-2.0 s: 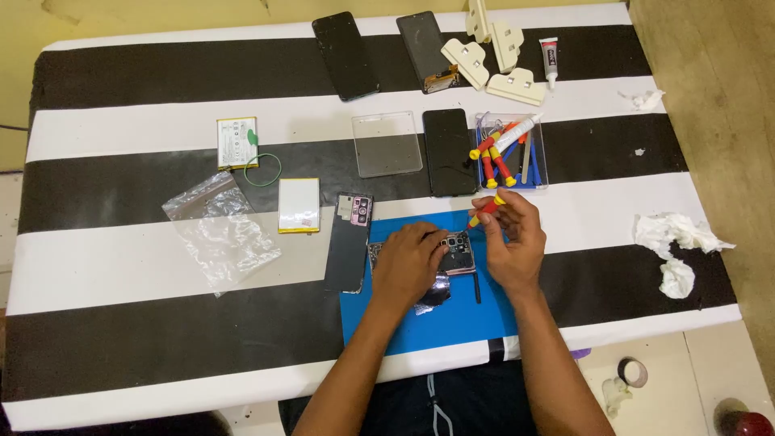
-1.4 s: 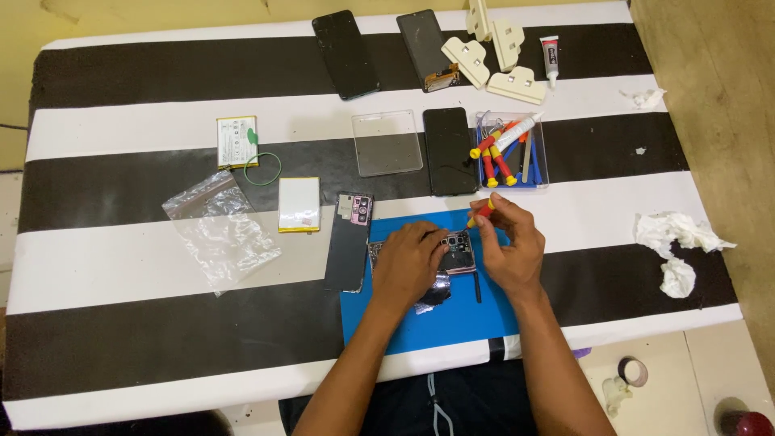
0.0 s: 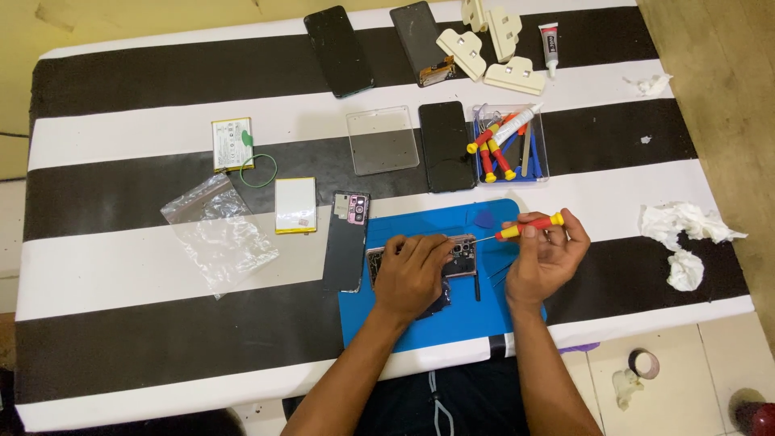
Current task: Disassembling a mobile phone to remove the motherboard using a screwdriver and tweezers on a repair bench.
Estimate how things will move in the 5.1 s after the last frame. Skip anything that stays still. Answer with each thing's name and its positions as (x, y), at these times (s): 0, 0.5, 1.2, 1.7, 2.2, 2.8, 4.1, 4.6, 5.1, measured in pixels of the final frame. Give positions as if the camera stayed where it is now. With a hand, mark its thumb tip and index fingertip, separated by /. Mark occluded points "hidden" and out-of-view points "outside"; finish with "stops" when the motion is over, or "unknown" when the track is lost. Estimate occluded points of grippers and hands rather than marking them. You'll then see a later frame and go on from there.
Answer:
red and yellow screwdriver: (521, 229) (522, 229) (523, 230) (522, 229) (527, 219) (509, 209) stops
metal tweezers: hidden hidden hidden hidden (512, 266) (523, 257) (484, 202) stops
left hand: (449, 249)/(452, 241) (449, 250)/(453, 246) (450, 250)/(452, 247) (450, 248)/(451, 246) (450, 248)/(450, 245) (446, 241)/(441, 233) stops
right hand: (533, 226)/(566, 212) (535, 226)/(567, 212) (536, 228)/(570, 214) (535, 227)/(568, 214) (538, 207)/(562, 193) (513, 258)/(522, 273) (488, 206)/(493, 200) (483, 205)/(490, 199) (482, 203)/(487, 201)

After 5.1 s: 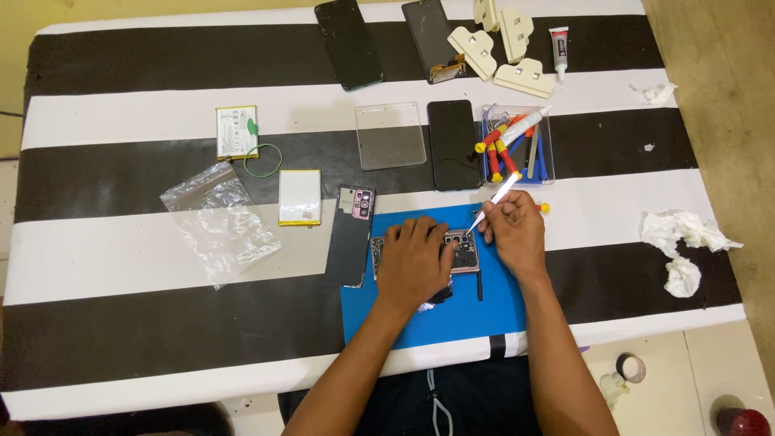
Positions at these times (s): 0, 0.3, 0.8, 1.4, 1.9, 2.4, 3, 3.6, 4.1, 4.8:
metal tweezers: (495, 200) (494, 201) (494, 200) (441, 131) (444, 133) (465, 140) (514, 232) (515, 237) (510, 239) (526, 232)
left hand: (456, 242)/(444, 229) (447, 240)/(444, 231) stops
right hand: (489, 203)/(494, 201) (488, 201)/(494, 201) (493, 198)/(498, 197) (442, 127)/(450, 128) (439, 134)/(448, 131) (459, 143)/(469, 132) (512, 232)/(524, 221) (511, 237)/(527, 222) (502, 241)/(518, 221) (522, 232)/(535, 215)

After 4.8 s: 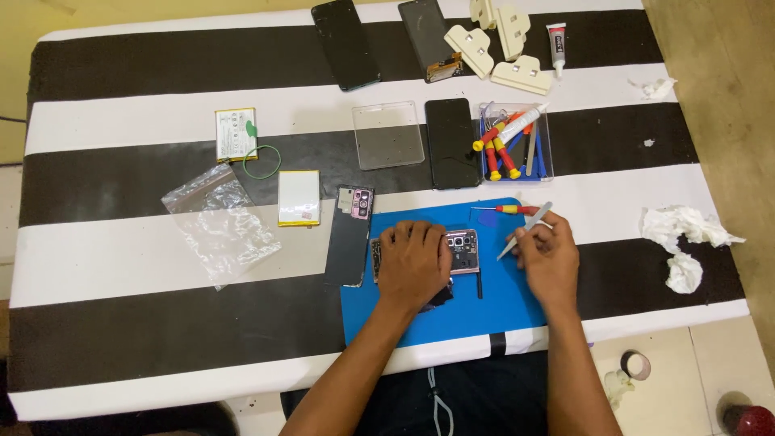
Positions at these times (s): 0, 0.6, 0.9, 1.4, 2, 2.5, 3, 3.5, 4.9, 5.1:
red and yellow screwdriver: (513, 210) (513, 210) (513, 210) (513, 210) (513, 210) (571, 241) (526, 242) (512, 237) (504, 243) (513, 243)
metal tweezers: (524, 230) (489, 236) stops
small black screwdriver: (478, 280) (478, 280) (479, 280) (524, 258) (490, 280) stops
left hand: (442, 237)/(441, 232) (443, 238)/(440, 231) (443, 238)/(441, 232) (442, 238)/(442, 231) (441, 238)/(440, 231) (442, 239)/(440, 229) (440, 238)/(441, 230) (439, 238)/(441, 230) (427, 244)/(439, 221) (427, 245)/(439, 222)
right hand: (521, 230)/(534, 214) (505, 254)/(514, 256) (471, 283)/(484, 279) (528, 261)/(528, 257) (532, 236)/(540, 219) (578, 237)/(592, 237) (523, 245)/(563, 224) (509, 238)/(542, 223) (498, 245)/(531, 230) (511, 243)/(547, 229)

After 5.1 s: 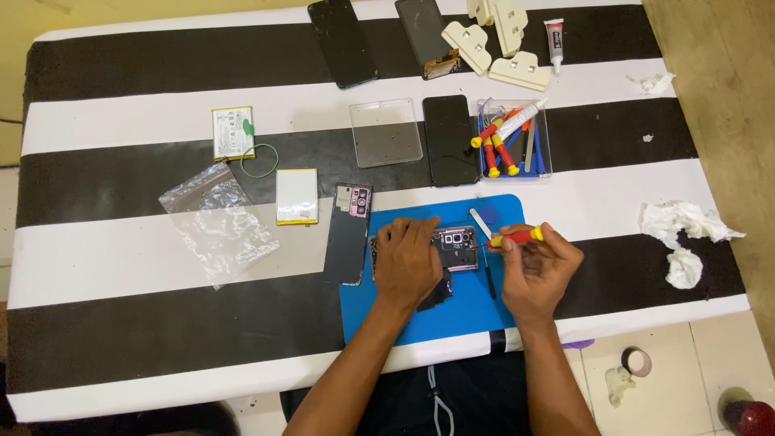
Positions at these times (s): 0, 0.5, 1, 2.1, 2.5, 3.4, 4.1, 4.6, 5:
red and yellow screwdriver: (511, 239) (502, 239) (503, 239) (486, 235) (485, 225) (486, 226) (486, 227) (492, 229) (495, 222)
clear plastic lid: (386, 132) (386, 132) (386, 132) (386, 132) (386, 132) (386, 132) (386, 132) (388, 134) (400, 165)
phone back cover with pink camera surround: (348, 234) (348, 234) (348, 234) (348, 234) (348, 234) (348, 234) (348, 234) (348, 234) (337, 248)
left hand: (426, 242)/(437, 218) (425, 243)/(437, 219) (425, 243)/(439, 224) (426, 243)/(436, 228) (420, 239)/(437, 231) (402, 227)/(425, 216) (380, 224)/(399, 220) (408, 170)/(408, 160) (421, 199)/(422, 194)
right hand: (509, 239)/(546, 224) (499, 240)/(532, 229) (500, 239)/(533, 228) (485, 237)/(500, 224) (484, 224)/(493, 210) (484, 227)/(490, 210) (491, 224)/(495, 212) (495, 226)/(499, 214) (502, 221)/(508, 204)

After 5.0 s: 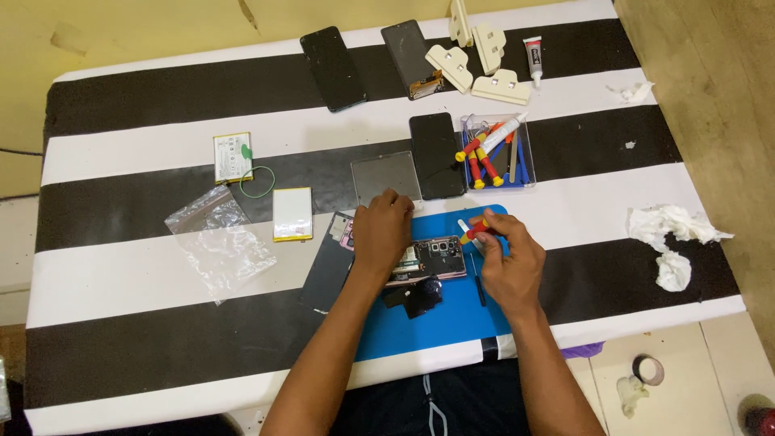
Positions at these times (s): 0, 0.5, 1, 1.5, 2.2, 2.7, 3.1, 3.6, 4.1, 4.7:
red and yellow screwdriver: (473, 231) (468, 236) (460, 236) (464, 242) (417, 240) (387, 248) stops
metal tweezers: (475, 241) (475, 241) (475, 241) (475, 241) (471, 247) (476, 222) (472, 222) (468, 220) (461, 218) (461, 219)
left hand: (408, 212)/(410, 207) (383, 232)/(393, 222) (386, 248)/(399, 247) (431, 260)/(435, 237) (423, 242)/(421, 231) (387, 246)/(382, 237) stops
right hand: (480, 230)/(485, 214) (473, 235)/(475, 222) (454, 247)/(467, 223) (460, 243)/(466, 231) (479, 261)/(485, 249) (471, 230)/(465, 220) (469, 229)/(464, 218) (465, 228)/(461, 219) (457, 226)/(458, 222) (458, 226)/(459, 223)

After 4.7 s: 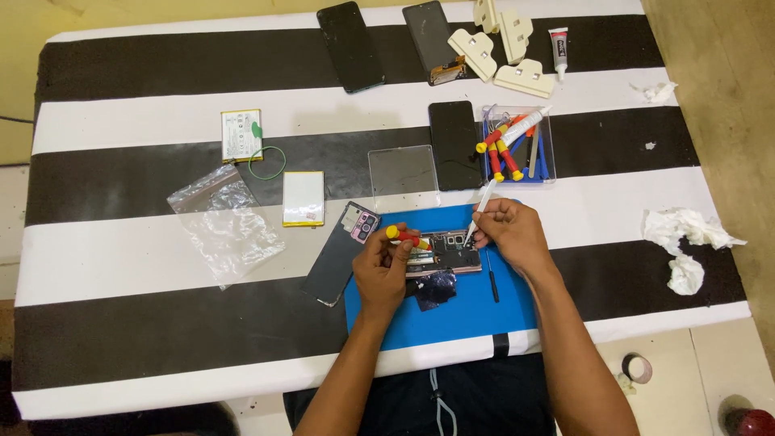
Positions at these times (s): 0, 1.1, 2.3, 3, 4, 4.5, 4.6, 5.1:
red and yellow screwdriver: (409, 239) (407, 239) (384, 243) (370, 239) (388, 237) (399, 240) (404, 232) (487, 236)
metal tweezers: (480, 212) (469, 216) (464, 197) (479, 154) (429, 137) (500, 147) (502, 187) (493, 257)
black motherboard cover with foil flap: (454, 258) (454, 258) (450, 249) (455, 201) (390, 181) stops
left hand: (408, 237)/(404, 227) (404, 237)/(401, 226) (374, 244)/(371, 230) (357, 239)/(357, 223) (376, 231)/(377, 217) (386, 233)/(388, 225) (406, 234)/(404, 224) (491, 237)/(482, 228)
right hand: (476, 219)/(477, 216) (466, 223)/(466, 219) (461, 206)/(458, 200) (472, 156)/(473, 151) (424, 139)/(422, 131) (485, 164)/(484, 153) (501, 190)/(500, 183) (487, 260)/(489, 263)

